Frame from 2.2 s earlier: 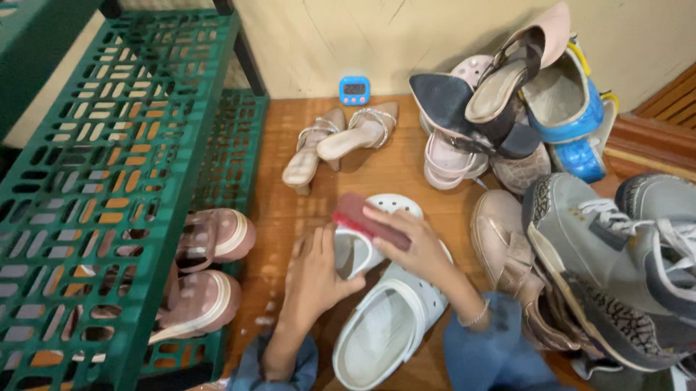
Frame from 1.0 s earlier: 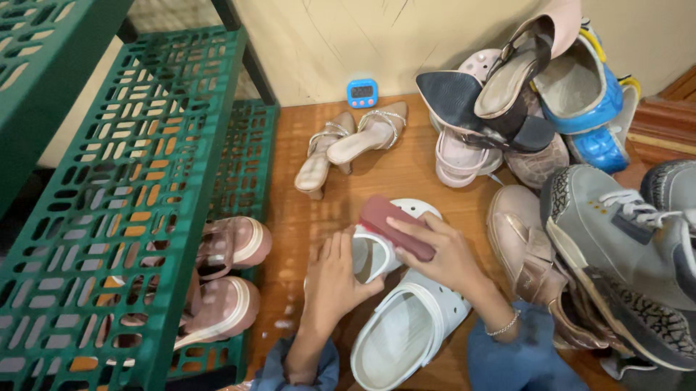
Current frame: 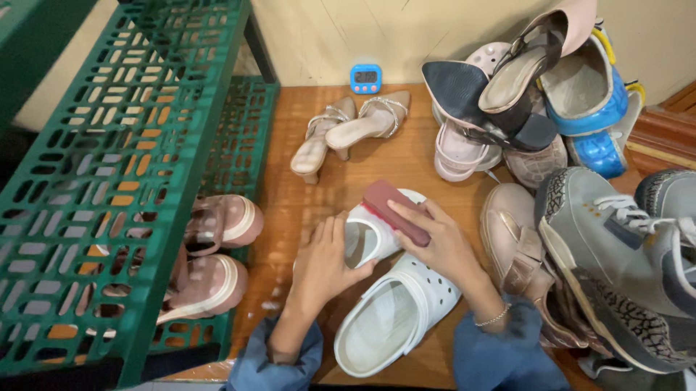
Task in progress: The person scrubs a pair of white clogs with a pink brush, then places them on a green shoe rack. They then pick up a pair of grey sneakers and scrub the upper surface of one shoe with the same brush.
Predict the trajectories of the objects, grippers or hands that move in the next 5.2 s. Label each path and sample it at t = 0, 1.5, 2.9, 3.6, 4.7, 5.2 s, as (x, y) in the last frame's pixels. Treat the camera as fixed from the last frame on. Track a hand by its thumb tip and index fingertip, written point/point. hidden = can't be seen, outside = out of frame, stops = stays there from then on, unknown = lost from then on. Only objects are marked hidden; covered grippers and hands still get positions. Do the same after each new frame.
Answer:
pink scrub brush: (396, 213) (395, 204) (409, 198) (383, 194) (372, 204) (378, 209)
left hand: (373, 263)/(343, 214) (377, 248)/(337, 205) (375, 252)/(344, 208) (373, 259)/(342, 213) (379, 261)/(340, 208) (380, 262)/(345, 205)
right hand: (401, 234)/(398, 200) (399, 233)/(389, 193) (399, 227)/(394, 187) (388, 220)/(376, 189) (377, 223)/(361, 198) (386, 228)/(372, 203)

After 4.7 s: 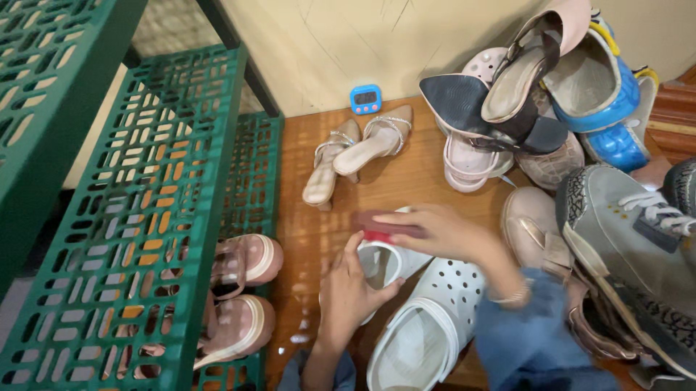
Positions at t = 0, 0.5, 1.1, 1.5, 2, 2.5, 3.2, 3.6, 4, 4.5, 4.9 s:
pink scrub brush: (386, 227) (393, 231) (383, 218) (393, 222) (391, 211) (428, 189) (409, 204) (401, 205) (386, 208) (369, 210) (372, 211)
right hand: (393, 246)/(375, 221) (402, 249)/(386, 225) (390, 235)/(373, 205) (398, 243)/(388, 206) (392, 229)/(393, 202) (418, 215)/(409, 188) (407, 229)/(398, 198) (407, 226)/(392, 199) (395, 232)/(377, 207) (376, 230)/(357, 211) (377, 234)/(358, 212)

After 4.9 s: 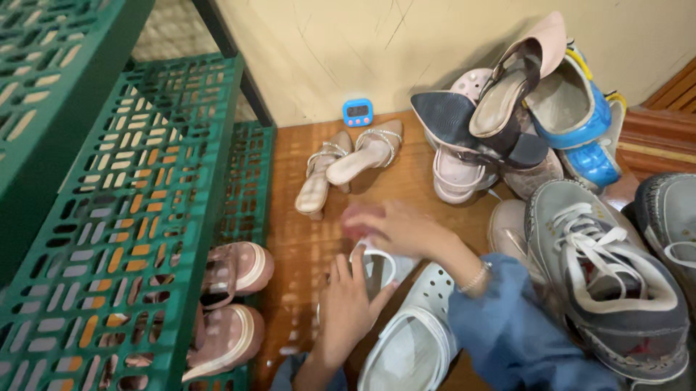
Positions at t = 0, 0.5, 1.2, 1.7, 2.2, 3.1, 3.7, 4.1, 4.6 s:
pink scrub brush: (363, 222) (370, 231) (373, 232) (380, 236) (393, 233) (399, 238) (395, 236) (396, 232) (452, 224)
left hand: (396, 284)/(359, 246) (395, 287)/(357, 250) (396, 287)/(359, 246) (397, 288)/(358, 250) (397, 287)/(361, 246) (393, 286)/(358, 246) (393, 285)/(359, 249) (396, 287)/(359, 248) (360, 285)/(351, 252)
right hand: (368, 243)/(350, 221) (384, 251)/(361, 231) (387, 243)/(367, 222) (388, 256)/(367, 230) (395, 255)/(378, 227) (405, 263)/(389, 230) (403, 259)/(387, 225) (404, 261)/(385, 230) (451, 252)/(453, 216)

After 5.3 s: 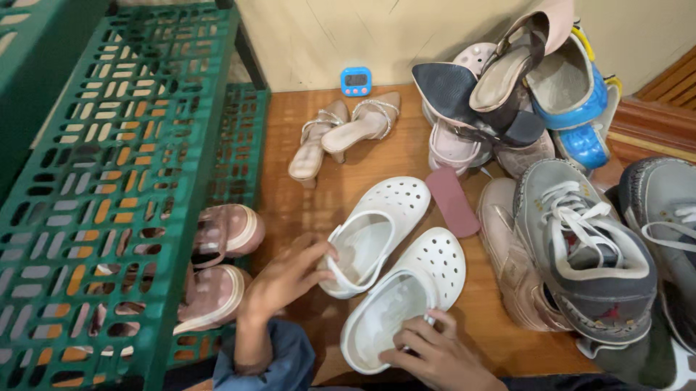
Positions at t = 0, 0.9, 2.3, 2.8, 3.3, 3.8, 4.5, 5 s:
white clog: (375, 234) (378, 242) (248, 224) (240, 184) (209, 159) (206, 148) (191, 153) (264, 171)
white clog: (405, 299) (407, 303) (303, 186) (285, 132) (236, 104) (242, 105) (214, 122) (268, 120)
left hand: (331, 277)/(331, 258) (374, 229)/(362, 208) (257, 264)/(206, 247) (256, 219)/(209, 204) (209, 174)/(169, 179) (252, 167)/(196, 134) (244, 159)/(215, 130) (288, 166)/(253, 135)
right hand: (401, 360)/(389, 357) (376, 379)/(388, 375) (331, 181)/(305, 158) (290, 109)/(270, 90) (211, 79)/(188, 68) (213, 86)/(195, 76) (192, 93)/(184, 87) (187, 100)/(162, 95)

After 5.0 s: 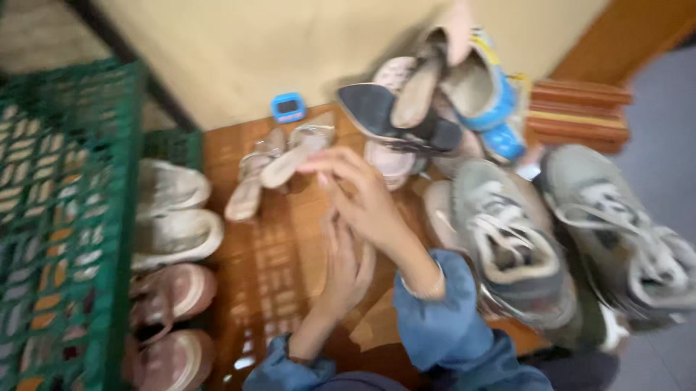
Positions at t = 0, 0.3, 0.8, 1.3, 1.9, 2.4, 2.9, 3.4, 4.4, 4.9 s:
pink scrub brush: (376, 285) (376, 285) (376, 285) (376, 285) (376, 285) (533, 331) (539, 312) (533, 304) (497, 353) (517, 308)
grey sneaker: (509, 239) (472, 263) (492, 313) (407, 335) (396, 341) (382, 340) stops
grey sneaker: (618, 234) (618, 234) (610, 315) (551, 363) (463, 375) (467, 365) (484, 367) (479, 377) outside outside
left hand: (369, 240)/(352, 204) (497, 355)/(458, 277) outside/(504, 350) outside outside/(392, 369) outside/(453, 373) outside outside outside outside
right hand: (322, 176)/(306, 166) outside/(483, 373) (590, 348)/(664, 355) outside outside (525, 345)/(533, 316) (533, 327)/(537, 300) (515, 325)/(511, 294) (492, 366)/(467, 348) (511, 345)/(490, 320)

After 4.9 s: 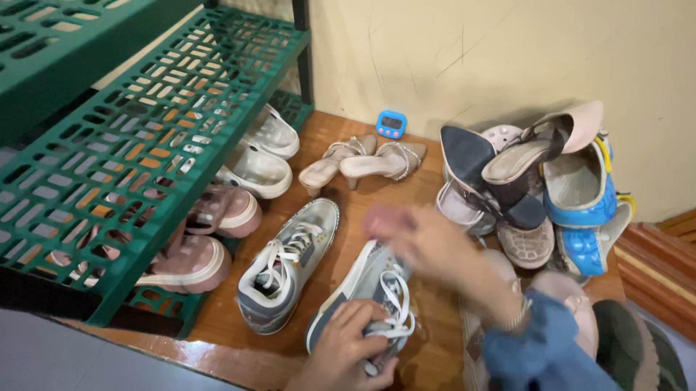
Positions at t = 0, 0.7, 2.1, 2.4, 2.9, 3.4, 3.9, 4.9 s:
pink scrub brush: (389, 223) (393, 210) (370, 227) (351, 317) (372, 237) (355, 348) (373, 264) (392, 243)
grey sneaker: (364, 299) (366, 294) (346, 281) (338, 282) (338, 293) (345, 291) (379, 308) (385, 320)
left hand: (387, 365)/(379, 350) (389, 362)/(368, 351) (362, 340)/(315, 282) (340, 321)/(294, 276) (338, 317)/(294, 275) (343, 323)/(300, 281) (358, 374)/(374, 316) (377, 390)/(409, 352)
right hand: (388, 256)/(371, 236) (382, 238)/(367, 215) (369, 255)/(365, 220) (363, 340)/(359, 310) (361, 284)/(367, 248) (357, 315)/(347, 287) (384, 288)/(368, 264) (391, 259)/(375, 236)

